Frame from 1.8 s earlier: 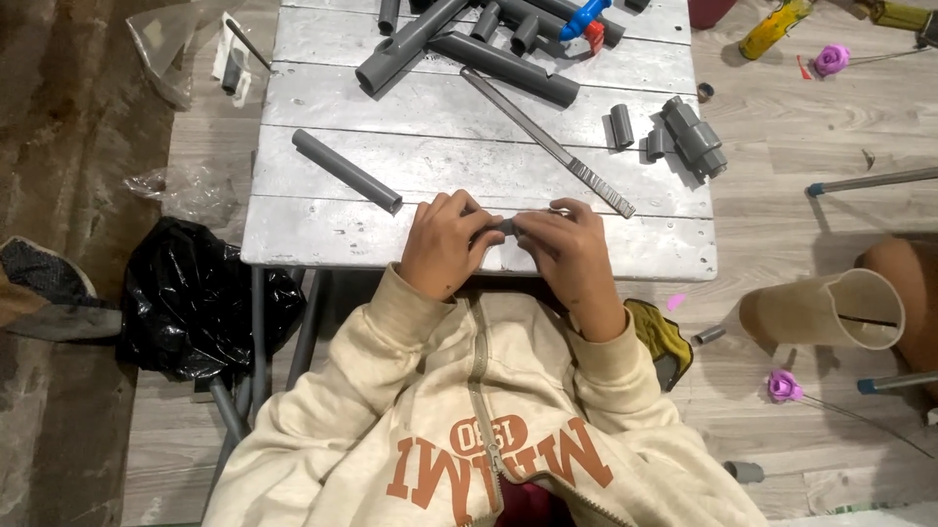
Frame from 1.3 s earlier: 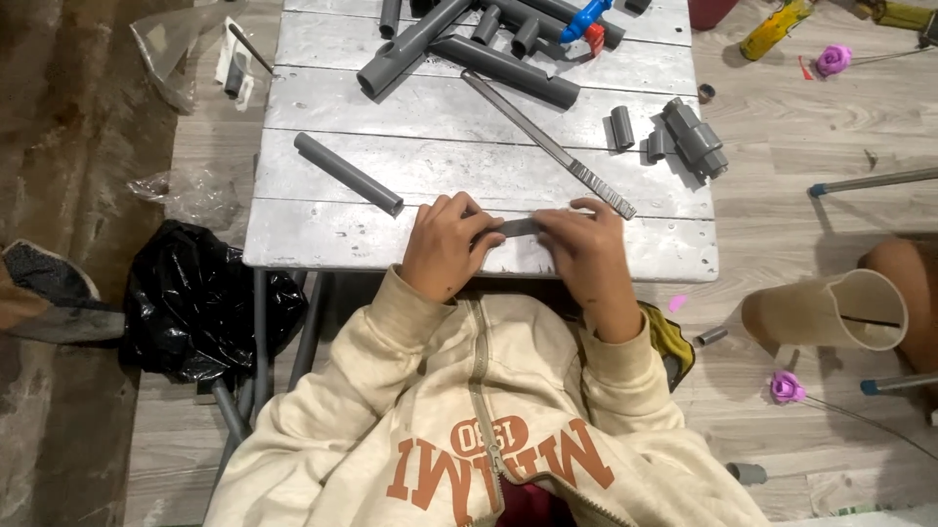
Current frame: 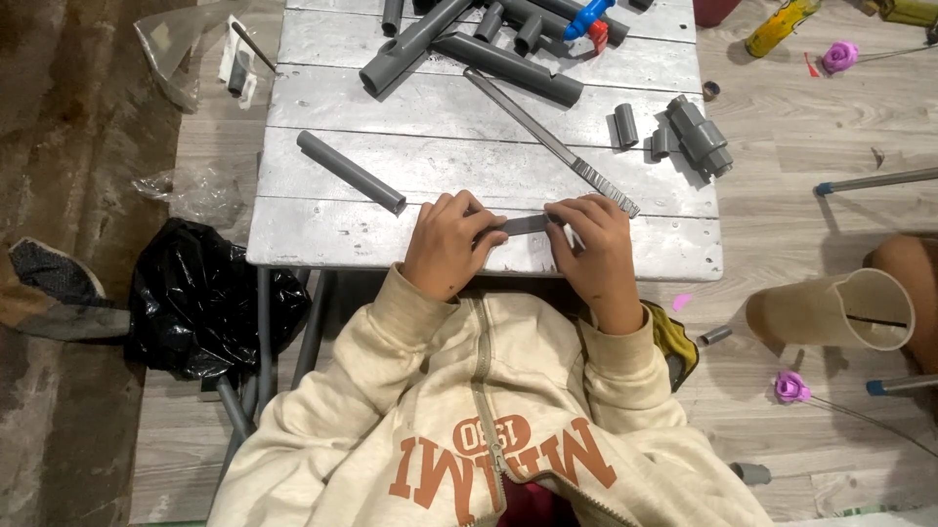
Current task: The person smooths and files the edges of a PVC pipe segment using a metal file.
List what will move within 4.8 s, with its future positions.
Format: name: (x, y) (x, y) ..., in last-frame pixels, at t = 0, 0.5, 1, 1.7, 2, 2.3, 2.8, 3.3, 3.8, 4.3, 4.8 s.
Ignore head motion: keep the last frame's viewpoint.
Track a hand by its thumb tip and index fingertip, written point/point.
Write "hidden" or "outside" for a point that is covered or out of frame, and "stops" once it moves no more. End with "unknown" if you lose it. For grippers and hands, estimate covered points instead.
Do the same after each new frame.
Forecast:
left hand: (506, 241)/(501, 223) (506, 239)/(501, 223) (505, 241)/(500, 224) (504, 241)/(501, 226) (504, 240)/(501, 224) (504, 239)/(501, 222) (505, 240)/(500, 223) (503, 239)/(501, 223) (503, 240)/(499, 223) (508, 241)/(501, 226) (527, 247)/(522, 226)
right hand: (551, 226)/(549, 208) (539, 238)/(535, 214) (526, 244)/(523, 222) (538, 239)/(529, 215) (539, 237)/(531, 213) (543, 232)/(537, 210) (554, 232)/(549, 209) (527, 237)/(522, 215) (554, 229)/(556, 205) (559, 220)/(562, 199) (553, 223)/(552, 203)

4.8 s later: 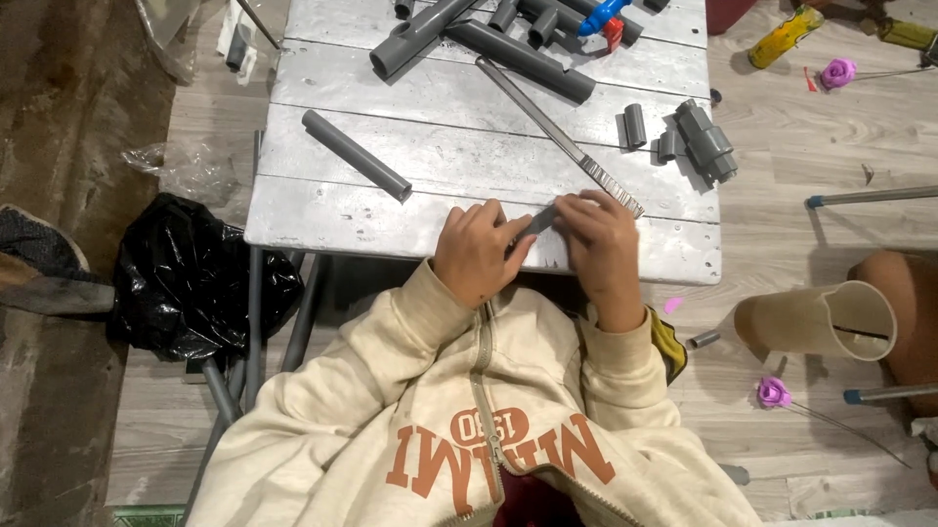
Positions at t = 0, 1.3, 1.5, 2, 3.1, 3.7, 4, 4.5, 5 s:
right hand: (558, 220)/(558, 200) (560, 218)/(560, 199) (538, 234)/(536, 214) (555, 221)/(554, 206) (558, 223)/(558, 210) (540, 243)/(538, 223) (545, 235)/(543, 214) (536, 238)/(535, 218) (537, 241)/(531, 223)

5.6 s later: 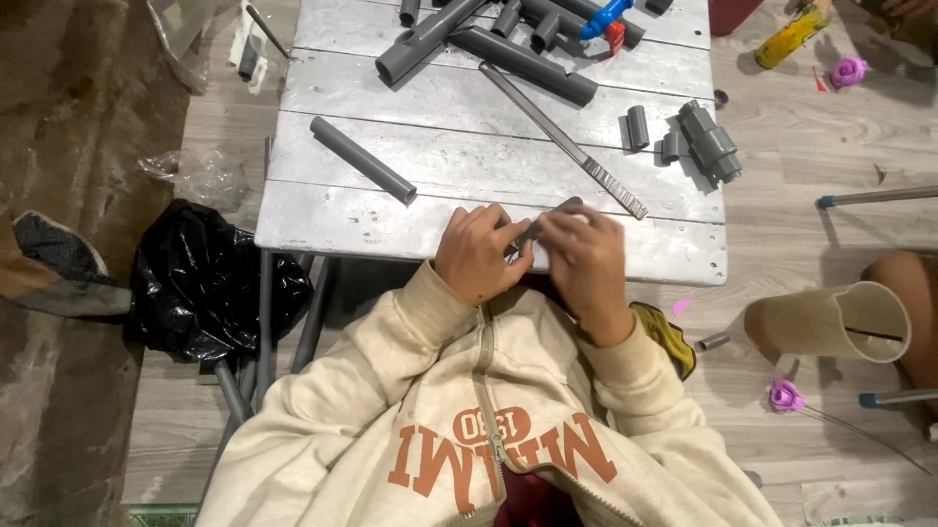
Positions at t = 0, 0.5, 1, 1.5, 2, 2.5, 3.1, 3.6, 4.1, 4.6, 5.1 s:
small gray PVC pipe ring: hidden hidden hidden hidden hidden hidden hidden hidden hidden (598, 250) (580, 275)
left hand: (527, 246)/(526, 227) (528, 245)/(525, 228) (528, 242)/(526, 226) (528, 247)/(527, 228) (529, 247)/(529, 228) (529, 248)/(528, 230) (530, 247)/(530, 228) (530, 247)/(527, 230) (528, 248)/(529, 228) (542, 265)/(552, 225) (562, 285)/(585, 251)
right hand: (553, 231)/(546, 215) (547, 242)/(538, 223) (541, 243)/(534, 221) (543, 244)/(538, 224) (561, 233)/(555, 212) (575, 221)/(571, 203) (549, 246)/(545, 228) (546, 250)/(539, 229) (586, 240)/(582, 219) (625, 252)/(603, 235) (589, 289)/(586, 268)

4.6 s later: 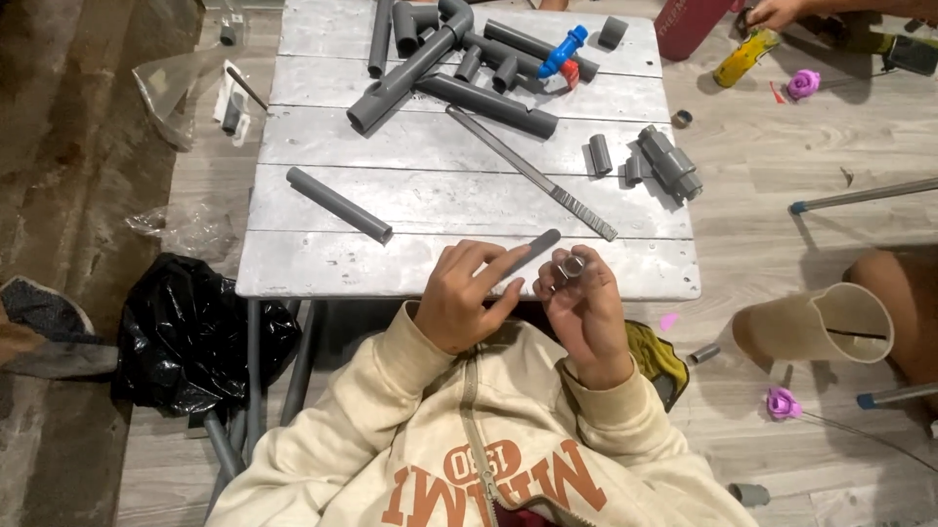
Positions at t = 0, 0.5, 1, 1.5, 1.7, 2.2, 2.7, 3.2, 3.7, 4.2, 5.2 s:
small gray PVC pipe ring: (572, 266) (554, 292) (556, 299) (552, 299) (550, 300) (547, 302) (541, 302) (534, 303) (543, 301) (496, 269) (486, 265)
left hand: (518, 284)/(524, 246) (537, 303)/(554, 269) (532, 310)/(549, 293) (534, 310)/(536, 288) (534, 316)/(538, 298) (531, 317)/(532, 299) (525, 306)/(528, 293) (524, 300)/(523, 288) (541, 323)/(536, 285) (502, 276)/(501, 252) (497, 276)/(489, 234)
right hand: (597, 267)/(575, 252) (565, 305)/(561, 284) (543, 313)/(562, 297) (538, 314)/(563, 300) (535, 316)/(560, 302) (534, 316)/(557, 303) (532, 321)/(549, 300) (526, 319)/(543, 302) (546, 305)/(550, 292) (577, 224)/(584, 195) (594, 238)/(588, 205)

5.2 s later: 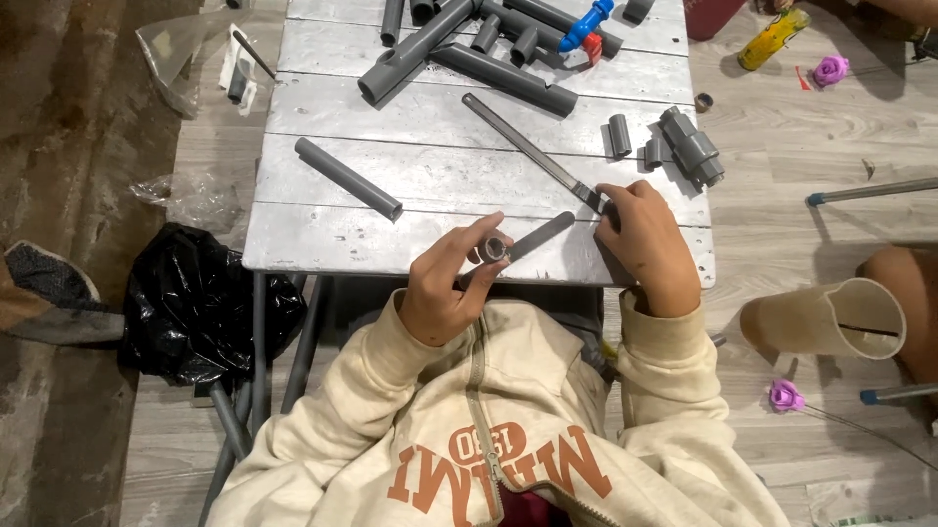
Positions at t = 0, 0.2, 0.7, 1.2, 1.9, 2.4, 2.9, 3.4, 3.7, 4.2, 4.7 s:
small gray PVC pipe ring: (495, 247) (493, 241) (472, 207) (462, 200) (466, 199) (463, 197) (467, 200) (475, 204) (506, 228) (556, 233) (552, 219)
long metal saw blade with wrapped handle: (547, 162) (552, 156) (524, 187) (482, 212) (479, 210) (475, 211) (481, 212) (558, 182) (553, 165) stops
left hand: (505, 259)/(499, 216) (505, 256)/(488, 227) (476, 215)/(466, 199) (468, 204)/(457, 195) (469, 211)/(465, 192) (466, 208)/(459, 193) (470, 211)/(461, 194) (481, 215)/(471, 199) (503, 237)/(503, 222) (505, 258)/(506, 241) (507, 268)/(511, 246)
right hand: (605, 221)/(600, 186) (607, 210)/(604, 188) (561, 253)/(558, 218) (513, 294)/(510, 237) (505, 295)/(505, 238) (513, 303)/(502, 237) (519, 309)/(507, 240) (602, 236)/(595, 200) (562, 233)/(556, 185) (554, 241)/(554, 216) (544, 231)/(550, 210)

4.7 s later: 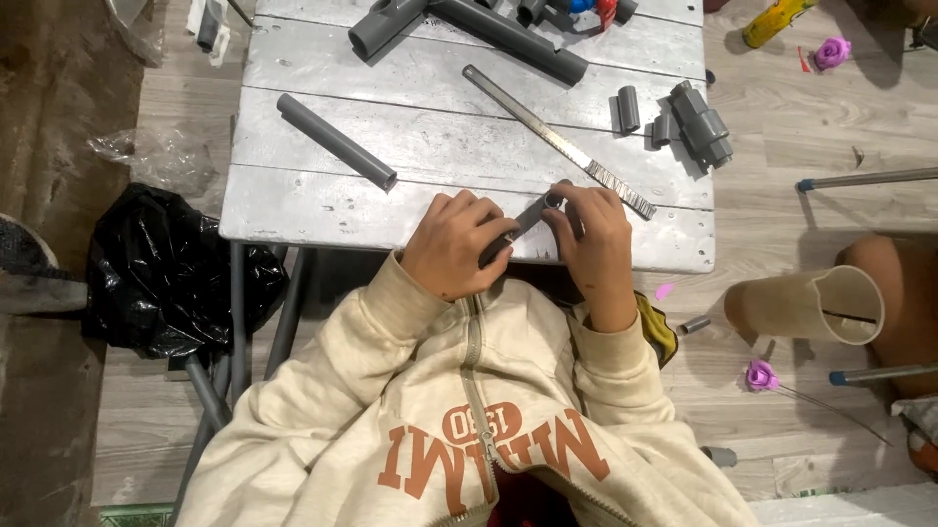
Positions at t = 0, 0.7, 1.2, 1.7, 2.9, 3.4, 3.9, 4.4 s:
right hand: (546, 213)/(554, 191) (556, 208)/(553, 192) (533, 223)/(531, 208) (529, 227)/(525, 210) (552, 204)/(548, 193) (537, 213)/(534, 203) (523, 220)/(525, 210) (594, 210)/(599, 199)

